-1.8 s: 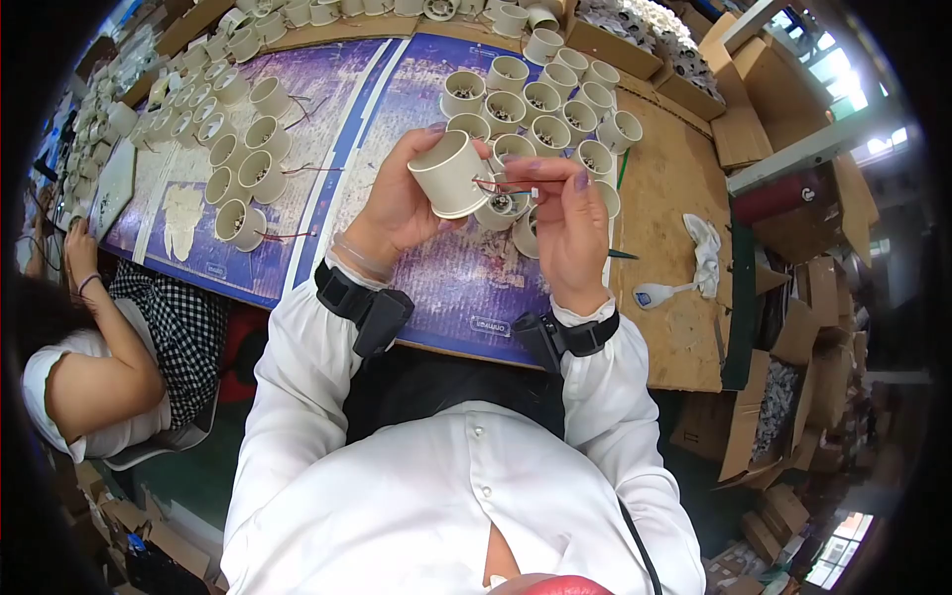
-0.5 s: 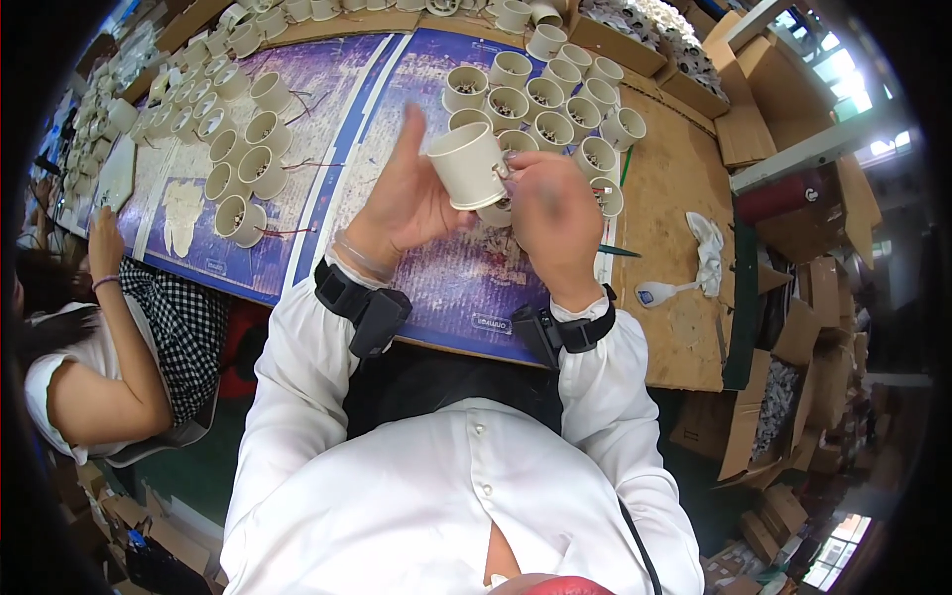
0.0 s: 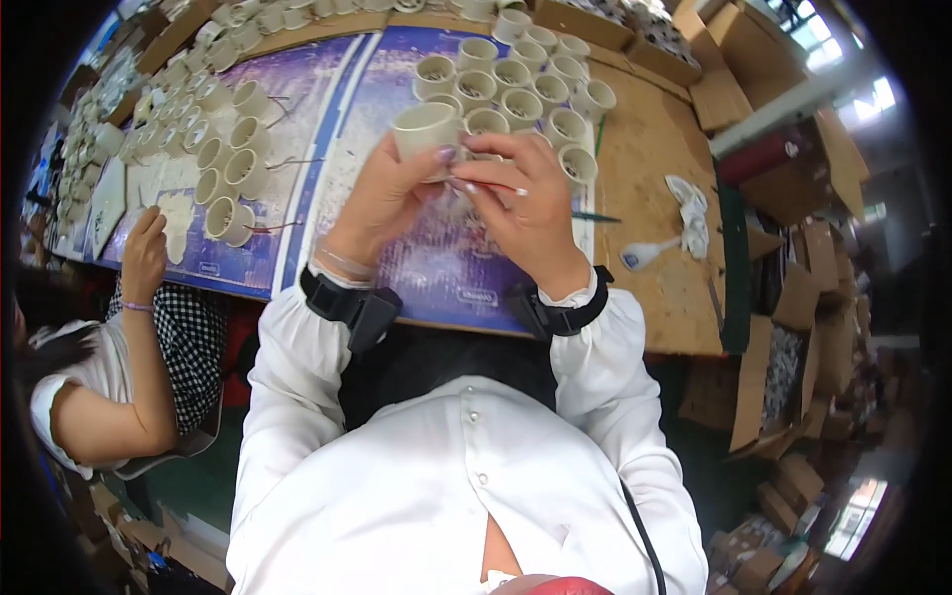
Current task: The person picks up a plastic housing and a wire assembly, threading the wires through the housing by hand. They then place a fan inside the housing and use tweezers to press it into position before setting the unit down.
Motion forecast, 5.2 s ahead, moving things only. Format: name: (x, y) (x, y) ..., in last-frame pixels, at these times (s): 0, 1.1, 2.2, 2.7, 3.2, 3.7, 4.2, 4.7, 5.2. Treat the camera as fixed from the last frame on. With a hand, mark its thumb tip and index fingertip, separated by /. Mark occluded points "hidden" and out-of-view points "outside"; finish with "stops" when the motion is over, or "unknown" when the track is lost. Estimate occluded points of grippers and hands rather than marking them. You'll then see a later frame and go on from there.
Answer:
cream plastic housing with wires: (428, 140) (412, 243) (409, 252) stops
dark green tweezers: (595, 217) (525, 278) (515, 252) (501, 235) (475, 238) (471, 241) (466, 240) (474, 236) (480, 233)
left hand: (445, 150)/(449, 119) (438, 269)/(415, 214) (434, 270)/(408, 221) stops
right hand: (472, 173)/(465, 162) (563, 266)/(545, 254) (498, 264)/(497, 253) (470, 238)/(477, 228) (436, 255)/(449, 241) (432, 257)/(447, 239) (429, 259)/(443, 243) (434, 254)/(449, 241) (440, 249)/(455, 238)

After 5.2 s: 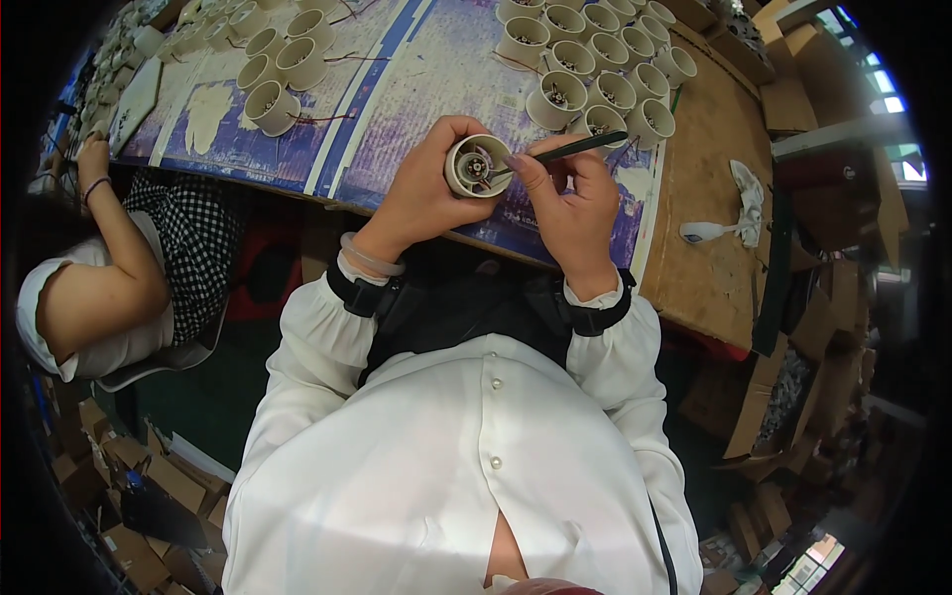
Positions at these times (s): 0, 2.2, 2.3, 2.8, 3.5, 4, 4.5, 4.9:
cream plastic housing with wires: (479, 165) (424, 124) (425, 126) (471, 154) (479, 161) (479, 162) (478, 168) (471, 163)
dark green tweezers: (562, 152) (533, 190) (537, 188) (578, 174) (560, 150) (559, 150) (542, 152) (558, 156)
left hand: (492, 196)/(484, 138) (461, 145)/(435, 106) (462, 145)/(432, 105) (494, 181)/(469, 125) (496, 192)/(480, 131) stops
right hand: (513, 161)/(530, 154) (521, 191)/(520, 175) (523, 189)/(522, 175) (569, 187)/(564, 166) (526, 158)/(537, 145) (523, 157)/(534, 147) (508, 158)/(522, 149) (518, 158)/(528, 152)

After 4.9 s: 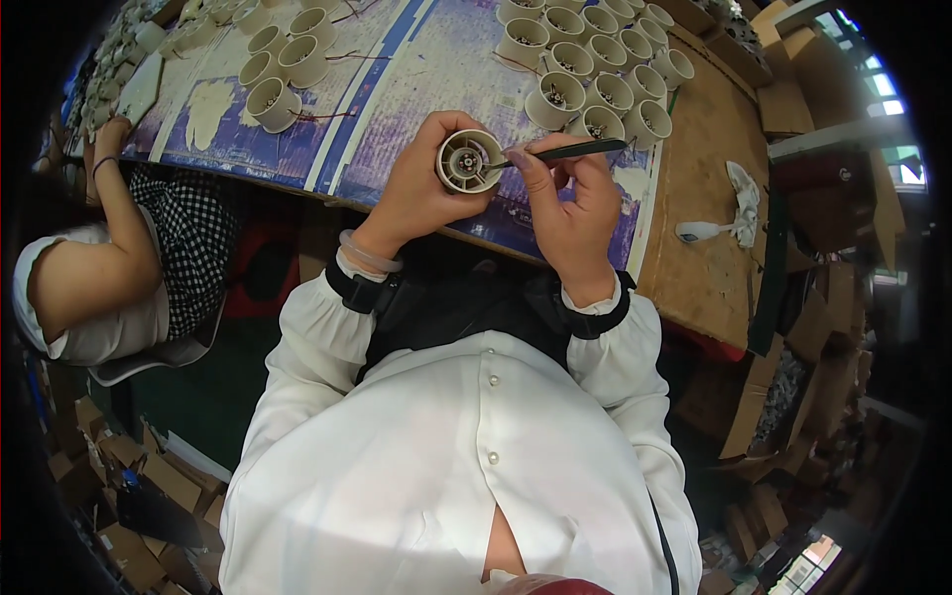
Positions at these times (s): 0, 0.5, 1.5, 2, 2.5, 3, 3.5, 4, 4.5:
cream plastic housing with wires: (470, 161) (471, 159) (472, 162) (472, 161) (473, 162) (471, 158) (472, 154) (452, 130) (453, 124)
dark green tweezers: (556, 155) (549, 151) (548, 156) (549, 153) (551, 163) (546, 159) (577, 159) (619, 133) (615, 166)
cream plastic housing with wires: (599, 129) (599, 129) (599, 129) (599, 129) (599, 129) (599, 129) (599, 129) (588, 132) (566, 164)
left hand: (494, 190)/(478, 133) (493, 192)/(478, 134) (490, 190)/(477, 134) (492, 189)/(476, 133) (493, 190)/(476, 133) (491, 189)/(475, 131) (491, 179)/(471, 123) (462, 149)/(436, 98) (496, 192)/(482, 116)
right hand: (517, 156)/(527, 151) (509, 157)/(521, 150) (512, 161)/(524, 156) (511, 158)/(523, 154) (511, 164)/(521, 158) (509, 163)/(520, 156) (545, 156)/(555, 155) (616, 150)/(615, 142) (598, 183)/(586, 173)

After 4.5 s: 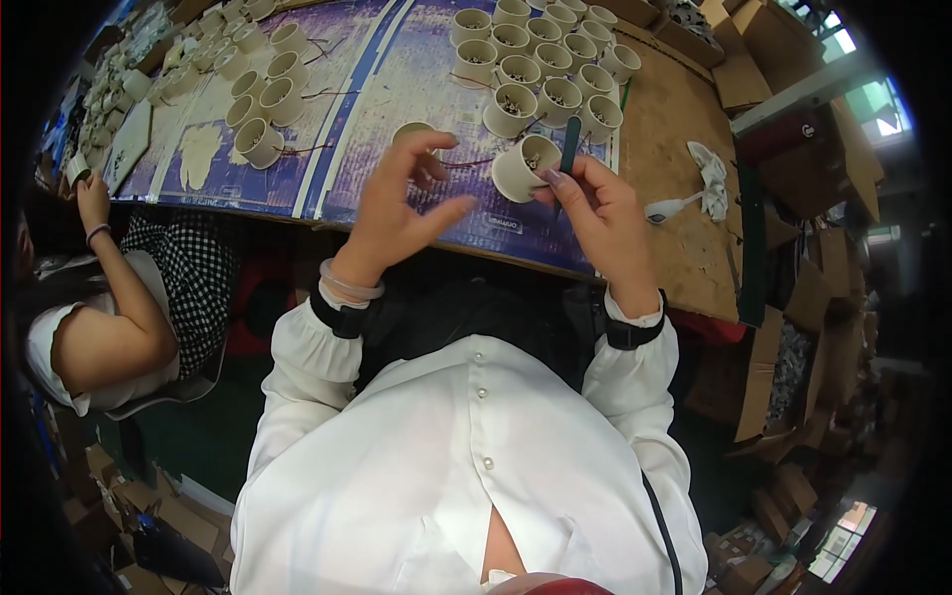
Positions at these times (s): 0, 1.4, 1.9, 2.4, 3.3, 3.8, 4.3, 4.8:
dark green tweezers: (567, 161) (509, 135) (510, 141) (538, 141) (509, 159) (531, 175) (529, 177) (531, 192)
cream plastic housing with wires: (525, 168) (445, 140) (450, 147) (448, 149) (439, 160) (437, 164) (434, 167) (442, 165)
left hand: (462, 202)/(440, 135) (405, 128)/(480, 129) (427, 157)/(471, 144) (422, 162)/(471, 148) (417, 150)/(471, 143) (458, 204)/(464, 137) (457, 210)/(460, 137) (455, 164)/(461, 121)
right hand: (552, 179)/(542, 172) (467, 168)/(502, 132) (472, 167)/(506, 134) (495, 158)/(506, 135) (481, 162)/(486, 150) (491, 179)/(494, 166) (484, 179)/(491, 174) (492, 179)/(496, 174)

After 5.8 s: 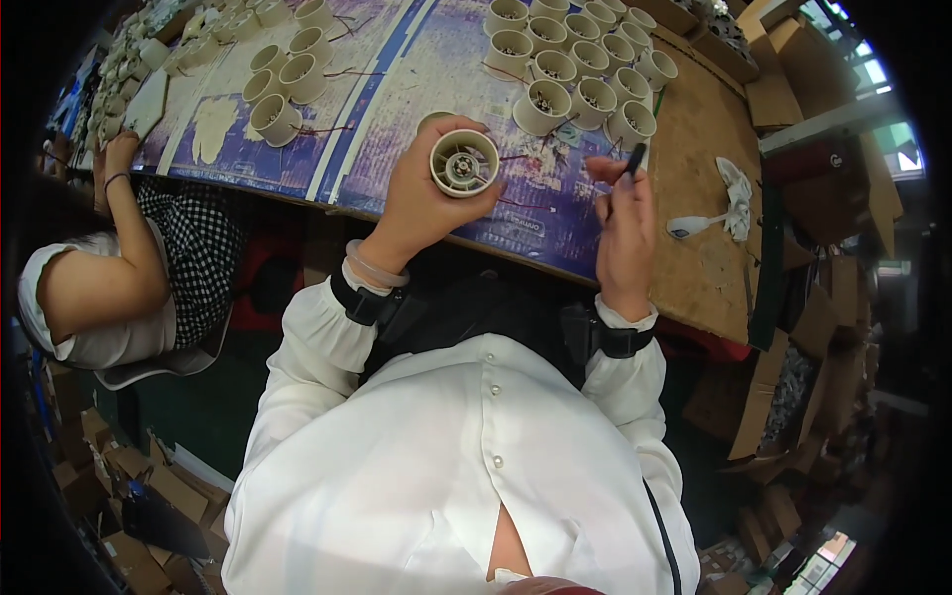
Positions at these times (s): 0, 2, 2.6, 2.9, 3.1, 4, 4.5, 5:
dark green tweezers: (629, 170) (564, 177) (562, 180) (564, 182) (564, 183) (554, 189) (566, 185) (564, 186)
cream plastic housing with wires: (464, 164) (490, 187) stops
left hand: (495, 186)/(479, 131) (510, 218)/(504, 161) stops
right hand: (603, 182)/(598, 164) (531, 186)/(540, 177) stops

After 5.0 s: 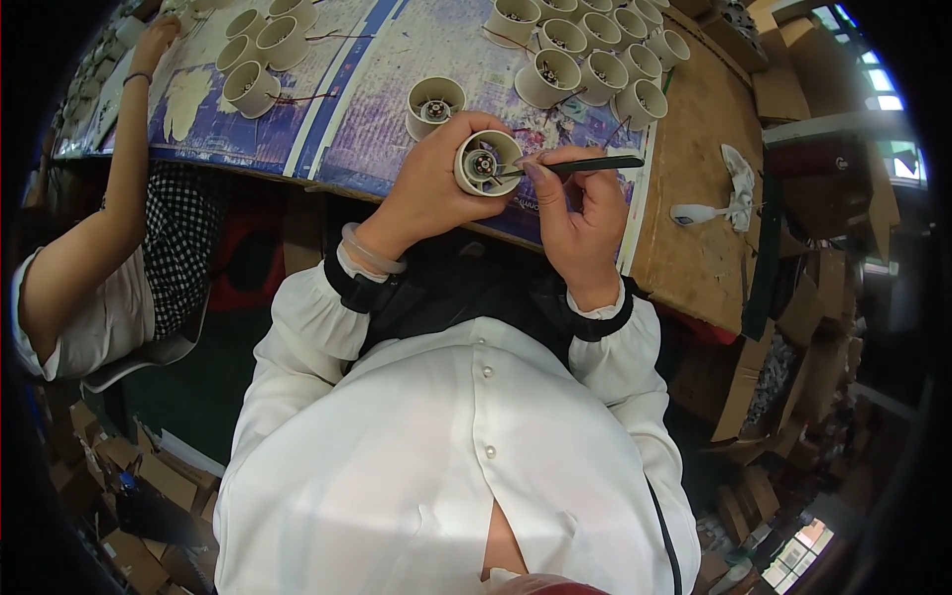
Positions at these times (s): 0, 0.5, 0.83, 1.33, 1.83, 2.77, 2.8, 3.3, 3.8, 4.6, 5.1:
dark green tweezers: (573, 167) (567, 169) (569, 171) (563, 172) (568, 174) (641, 136) (639, 133) (586, 41) (559, 80) (600, 150) (623, 160)
cream plastic housing with wires: (488, 164) (488, 162) (489, 163) (490, 164) (490, 164) (439, 187) (438, 183) (408, 121) (415, 132) (415, 132) hidden
cream plastic housing with wires: (547, 77) (547, 77) (547, 77) (547, 77) (547, 77) (547, 77) (547, 77) (547, 77) (552, 80) (541, 122) (433, 51)
right hand: (530, 169)/(541, 159) (528, 169)/(540, 160) (529, 170)/(543, 161) (523, 171)/(535, 163) (526, 171)/(540, 165) (613, 134)/(621, 125) (612, 131)/(620, 123) (580, 72)/(585, 74) (562, 95)/(568, 97) (583, 163)/(561, 151) (601, 174)/(583, 160)

